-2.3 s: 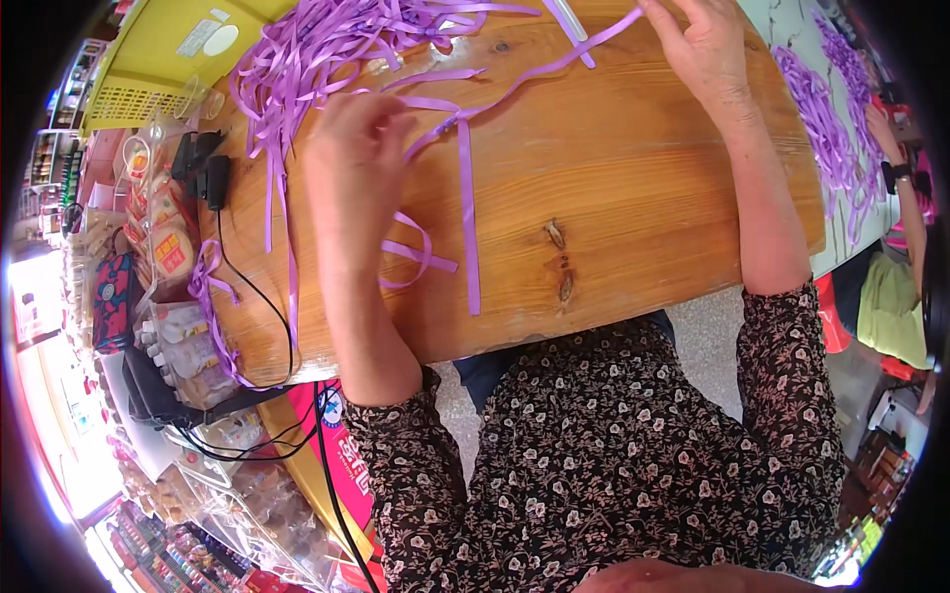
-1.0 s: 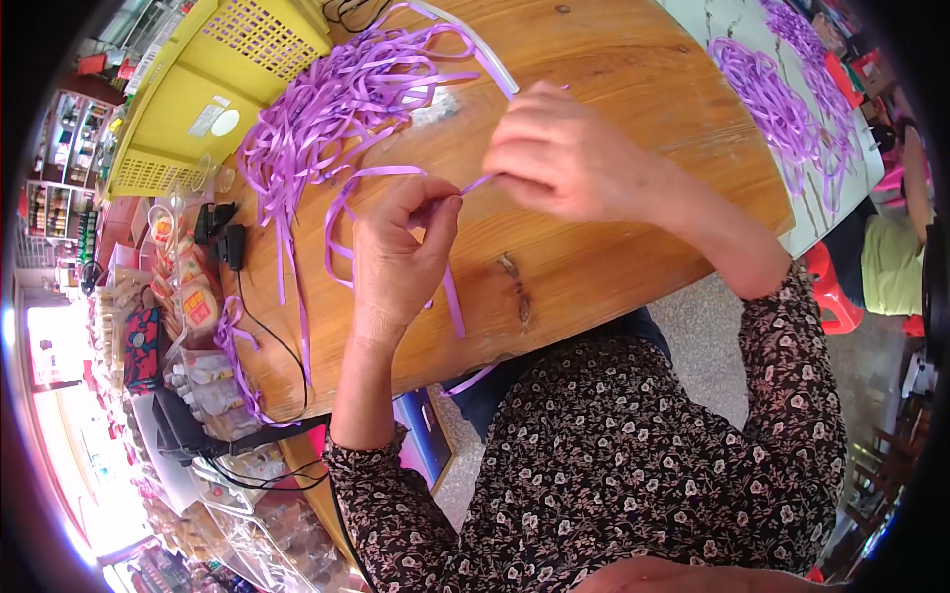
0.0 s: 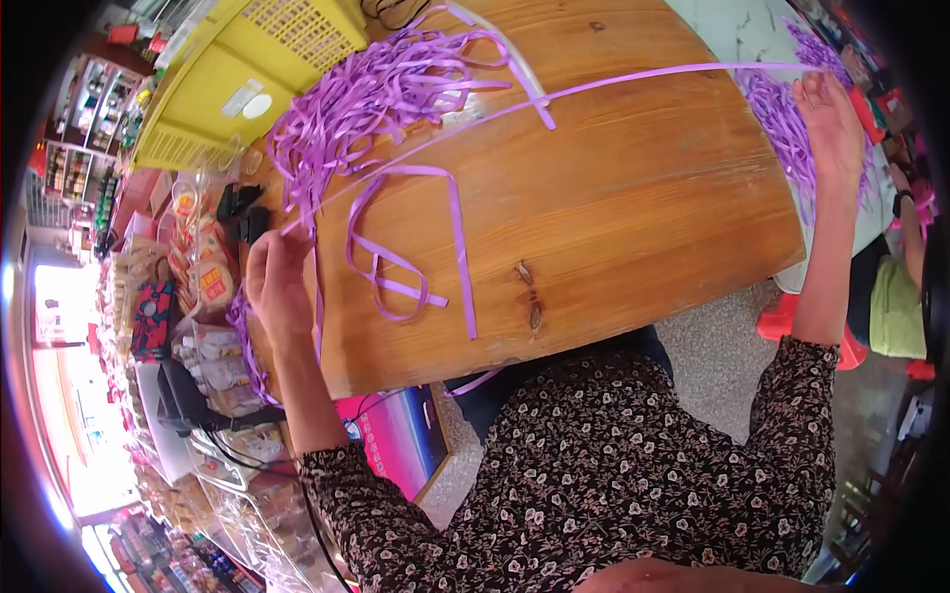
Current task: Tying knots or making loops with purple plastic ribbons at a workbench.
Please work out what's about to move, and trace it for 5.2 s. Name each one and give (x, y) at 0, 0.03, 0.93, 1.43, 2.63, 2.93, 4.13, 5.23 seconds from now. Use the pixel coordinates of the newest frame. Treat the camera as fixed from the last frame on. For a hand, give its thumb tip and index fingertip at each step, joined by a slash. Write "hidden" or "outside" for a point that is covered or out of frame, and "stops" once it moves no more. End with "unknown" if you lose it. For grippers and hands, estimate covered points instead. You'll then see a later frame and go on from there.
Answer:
purple ribbon: (546, 98) (537, 99) (532, 209) (514, 216) (530, 202) (516, 212) (501, 218) (500, 219)
left hand: (274, 242)/(280, 233) (273, 240)/(280, 230) (396, 179)/(409, 162) (446, 191)/(451, 165) (509, 202)/(487, 162) (510, 201)/(499, 175) (473, 193)/(472, 163) (479, 201)/(476, 179)
right hand: (825, 88)/(815, 69) (828, 93)/(816, 71) (621, 104)/(602, 86) (523, 162)/(498, 141) (525, 182)/(500, 153) (522, 189)/(490, 144) (512, 186)/(499, 165) (523, 188)/(505, 167)

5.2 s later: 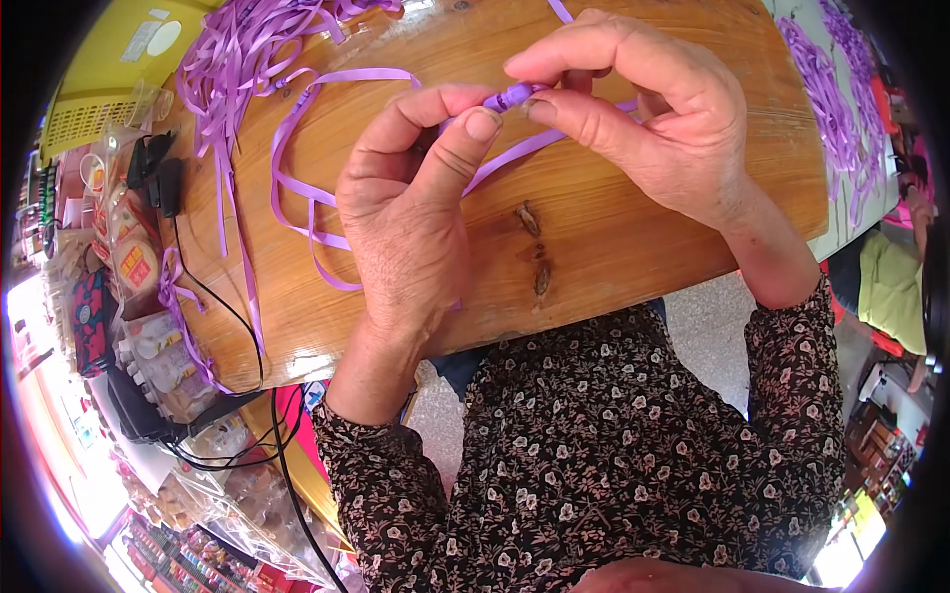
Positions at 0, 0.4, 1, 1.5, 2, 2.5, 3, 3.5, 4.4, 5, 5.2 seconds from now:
purple ribbon: (517, 151) (513, 150) (525, 141) (523, 144) (526, 130) (528, 139) (507, 126) (505, 150) (768, 8) hidden hidden
left hand: (476, 118)/(469, 82) (480, 126)/(477, 95) (481, 121)/(483, 97) (478, 124)/(481, 100) (504, 139)/(494, 122) (510, 160)/(501, 136) (499, 142)/(489, 130) (444, 101)/(471, 92) (393, 103)/(401, 85) (474, 109)/(470, 101) (492, 123)/(492, 109)
right hand: (564, 104)/(540, 64) (561, 106)/(545, 75) (559, 118)/(537, 86) (556, 121)/(534, 95) (592, 127)/(578, 97) (567, 140)/(552, 116) (537, 148)/(528, 115) (521, 119)/(500, 69) (779, 25)/(769, 5) unknown

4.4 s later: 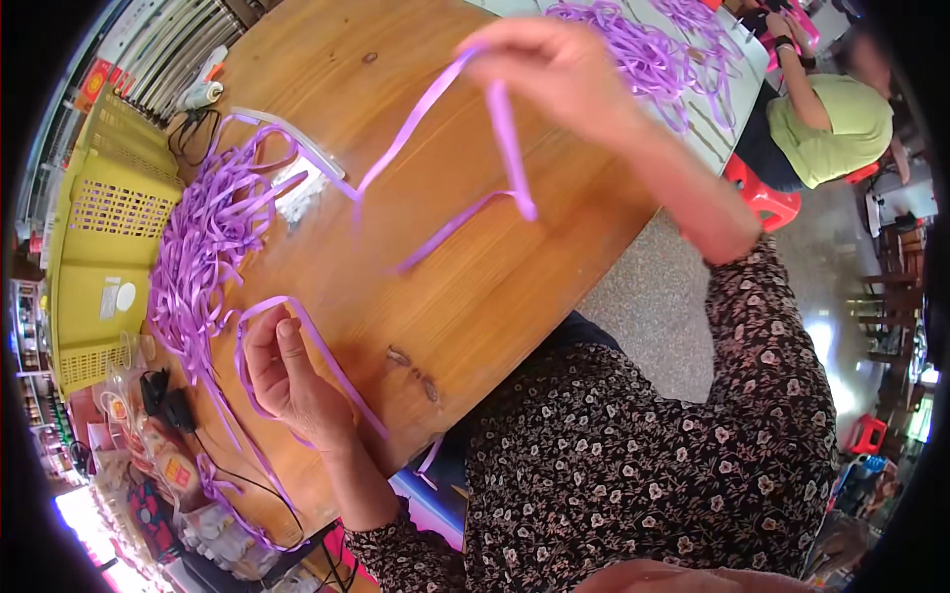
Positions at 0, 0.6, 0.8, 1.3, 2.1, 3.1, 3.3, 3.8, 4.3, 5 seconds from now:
purple ribbon: (246, 314) (246, 314) (246, 314) (246, 314) (270, 279) (296, 326) (292, 323) (362, 279) (367, 330) (364, 319)
left hand: (281, 326)/(281, 311) (331, 301)/(326, 298) (344, 306)/(337, 299) (382, 345)/(341, 330) (273, 295)/(276, 281) (365, 220)/(391, 216) (363, 230)/(384, 226) (331, 233)/(320, 217) (343, 239)/(355, 236) (359, 248)/(356, 240)
right hand: (480, 67)/(464, 57) outside (366, 132)/(350, 118) (247, 305)/(241, 295) (284, 262)/(271, 265) (384, 213)/(359, 207) (384, 215)/(357, 213) (384, 193)/(357, 193) (388, 181)/(359, 172) (400, 237)/(384, 233)

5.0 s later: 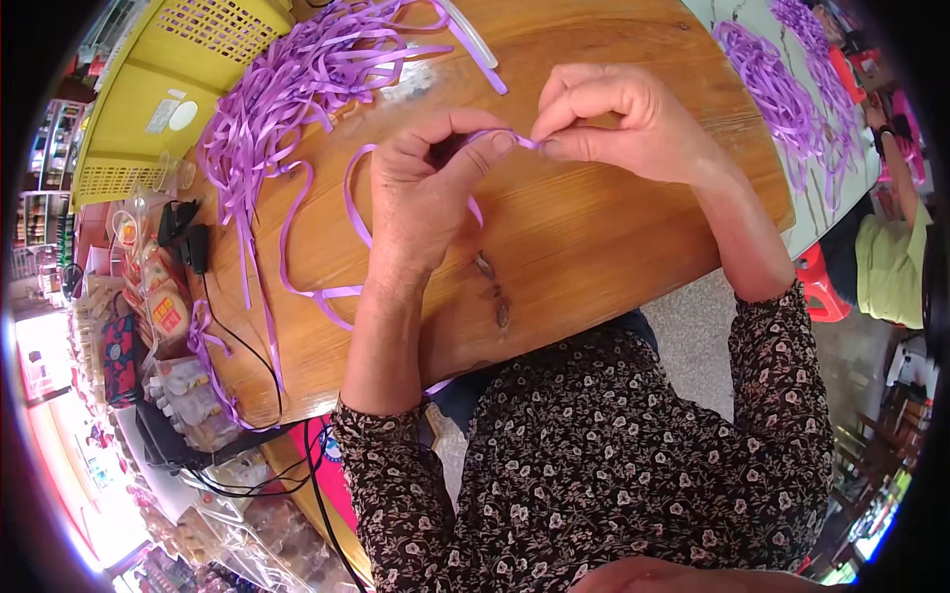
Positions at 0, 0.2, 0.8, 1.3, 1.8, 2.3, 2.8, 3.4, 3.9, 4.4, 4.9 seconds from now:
purple ribbon: (477, 212) (484, 220) (496, 215) (492, 217) (393, 160) (483, 232) (489, 224) (512, 217) (511, 217) (501, 218) (489, 227)
left hand: (504, 137)/(504, 129) (490, 127)/(487, 117) (509, 133)/(508, 117) (496, 129)/(500, 131) (505, 139)/(506, 139) (520, 148)/(517, 149) (511, 139)/(505, 135) (503, 135)/(503, 128) (497, 131)/(506, 134) (512, 135)/(516, 123) (514, 138)/(513, 134)
right hand: (553, 147)/(539, 134) (552, 138)/(518, 126) (530, 128)/(502, 104) (520, 143)/(495, 115) (544, 152)/(514, 131) (564, 143)/(546, 119) (537, 143)/(535, 127) (532, 123)/(517, 112) (532, 141)/(524, 119) (542, 130)/(537, 119) (546, 123)/(533, 101)

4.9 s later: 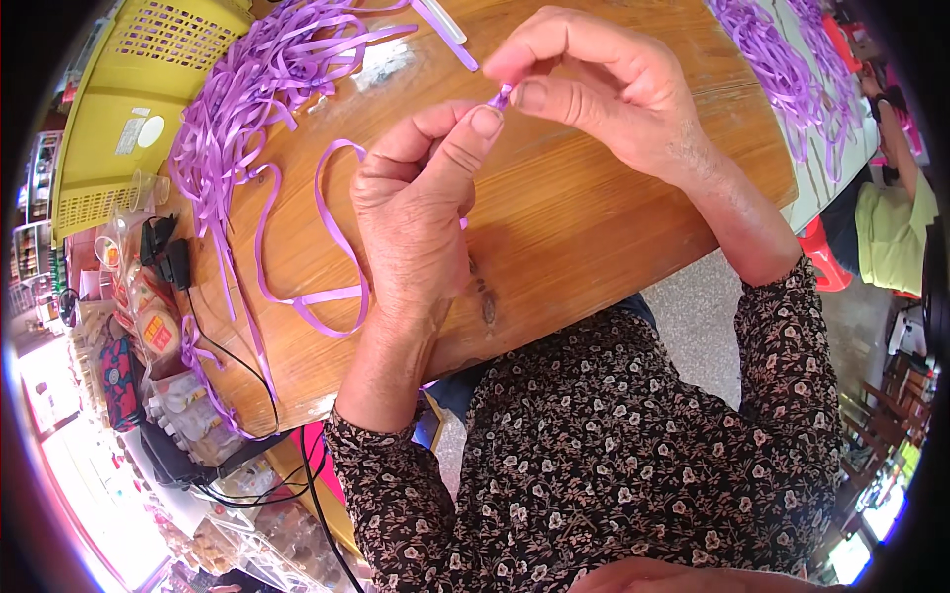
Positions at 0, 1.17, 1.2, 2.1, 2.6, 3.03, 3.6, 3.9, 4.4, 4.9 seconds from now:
purple ribbon: (462, 222) (443, 218) (442, 219) (515, 114) (414, 143) (426, 74) (491, 107) (356, 87) (362, 197) (313, 160)
left hand: (484, 119)/(483, 113) (457, 115)/(462, 113) (460, 116)/(465, 113) (503, 131)/(516, 128) (283, 111)/(314, 76) (282, 104)/(259, 113) (477, 116)/(477, 102) (290, 125)/(291, 121) (502, 115)/(508, 99) (457, 109)/(462, 104)
right hand: (519, 99)/(502, 75) (529, 103)/(501, 67) (527, 96)/(502, 64) outside (468, 223)/(424, 172) (545, 46)/(518, 30) (535, 92)/(517, 73) (567, 40)/(555, 29) (519, 103)/(510, 82) (546, 35)/(523, 16)

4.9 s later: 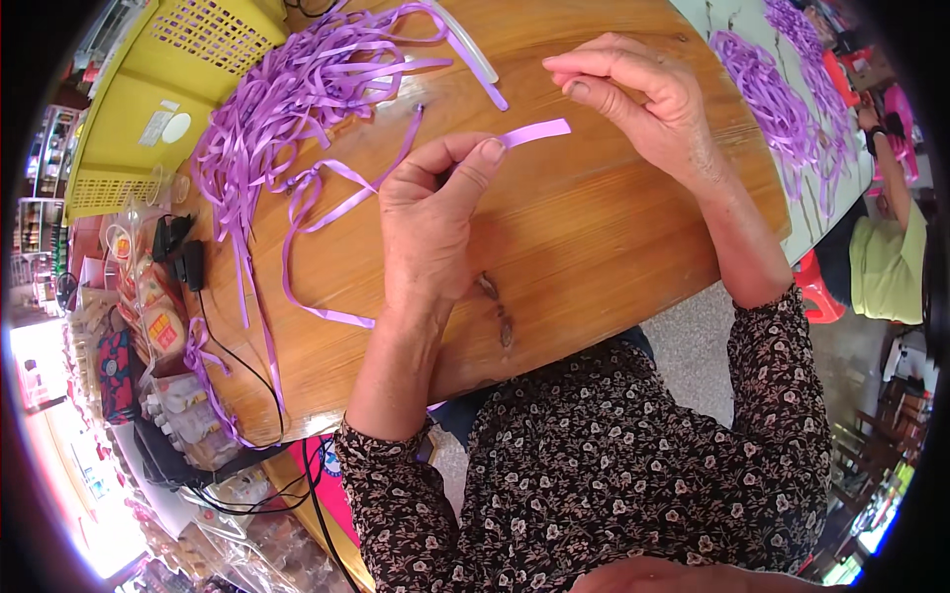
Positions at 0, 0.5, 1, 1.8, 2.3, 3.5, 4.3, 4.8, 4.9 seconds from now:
purple ribbon: (356, 179) (361, 183) (355, 181) (365, 181) (373, 182) (374, 185) (377, 179) (391, 175) (390, 174)
left hand: (494, 147)/(497, 142) (506, 152)/(500, 146) (494, 152)/(492, 138) (500, 146)/(492, 132) (520, 158)/(519, 139) (526, 170)/(530, 163) (517, 159)/(510, 155) (523, 159)/(517, 157) (525, 158)/(518, 154)
right hand: (576, 85)/(557, 66) (549, 134)/(527, 128) (549, 151)/(546, 142) (571, 132)/(528, 116) (544, 148)/(511, 120) (561, 149)/(528, 127) (564, 156)/(565, 137) (555, 164)/(558, 155) (554, 160)/(555, 151)

